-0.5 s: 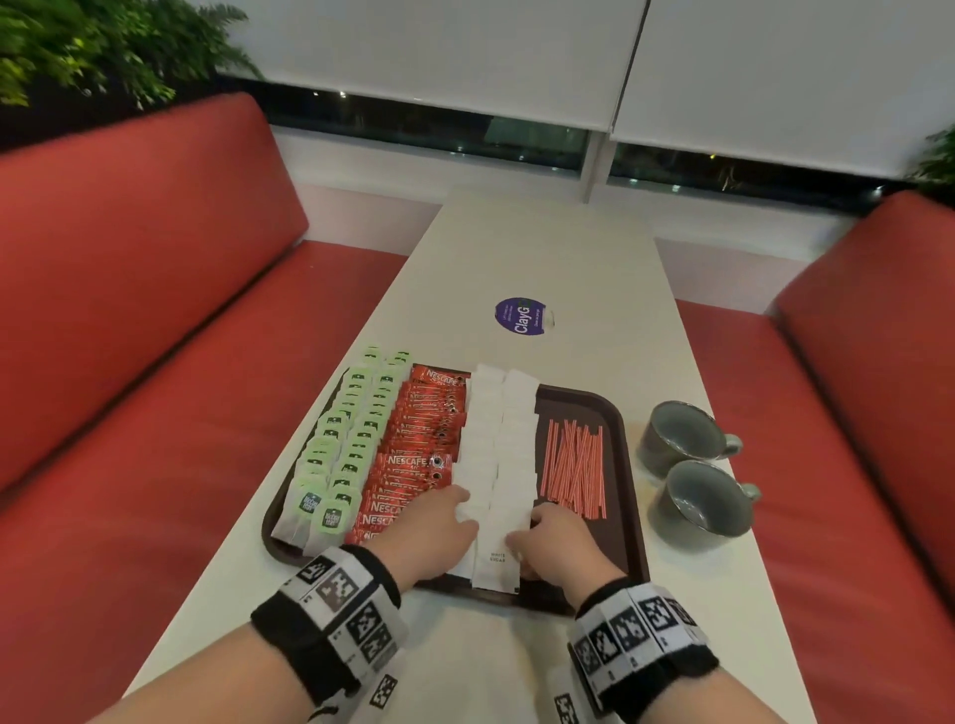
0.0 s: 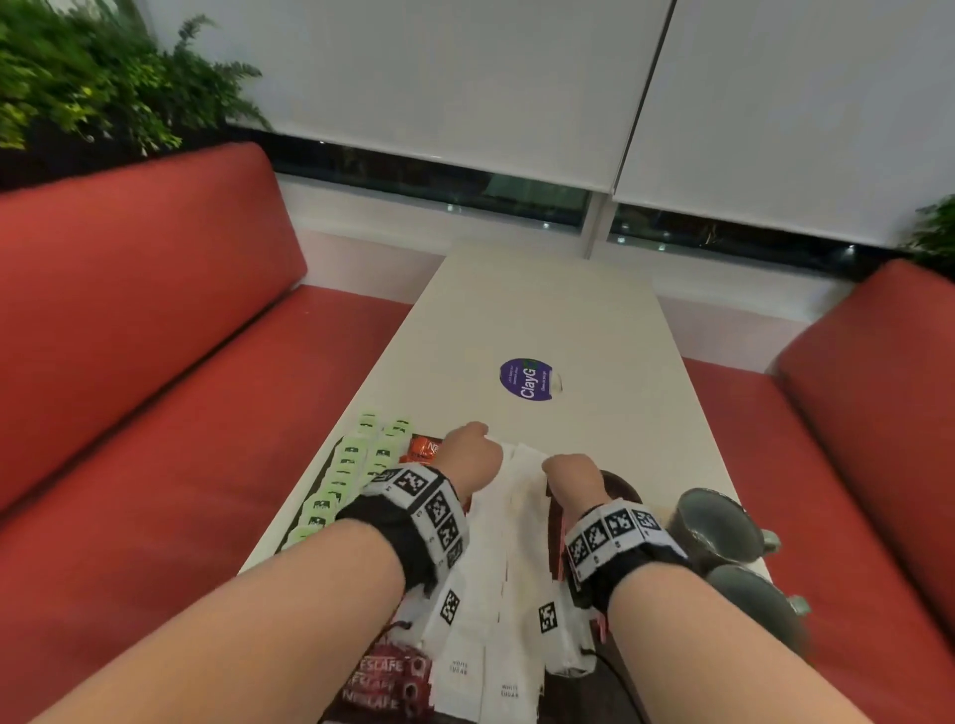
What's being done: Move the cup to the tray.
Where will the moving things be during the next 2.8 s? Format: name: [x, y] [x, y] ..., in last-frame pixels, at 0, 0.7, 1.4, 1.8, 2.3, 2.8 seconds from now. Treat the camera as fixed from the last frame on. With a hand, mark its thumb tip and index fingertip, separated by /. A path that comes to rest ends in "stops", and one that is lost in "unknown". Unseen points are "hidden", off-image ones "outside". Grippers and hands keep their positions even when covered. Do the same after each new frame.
right hand: [555, 473]/[549, 473] [552, 459]/[548, 443] [524, 469]/[520, 448] [530, 426]/[520, 408] [441, 455]/[433, 451] [445, 444]/[440, 435]

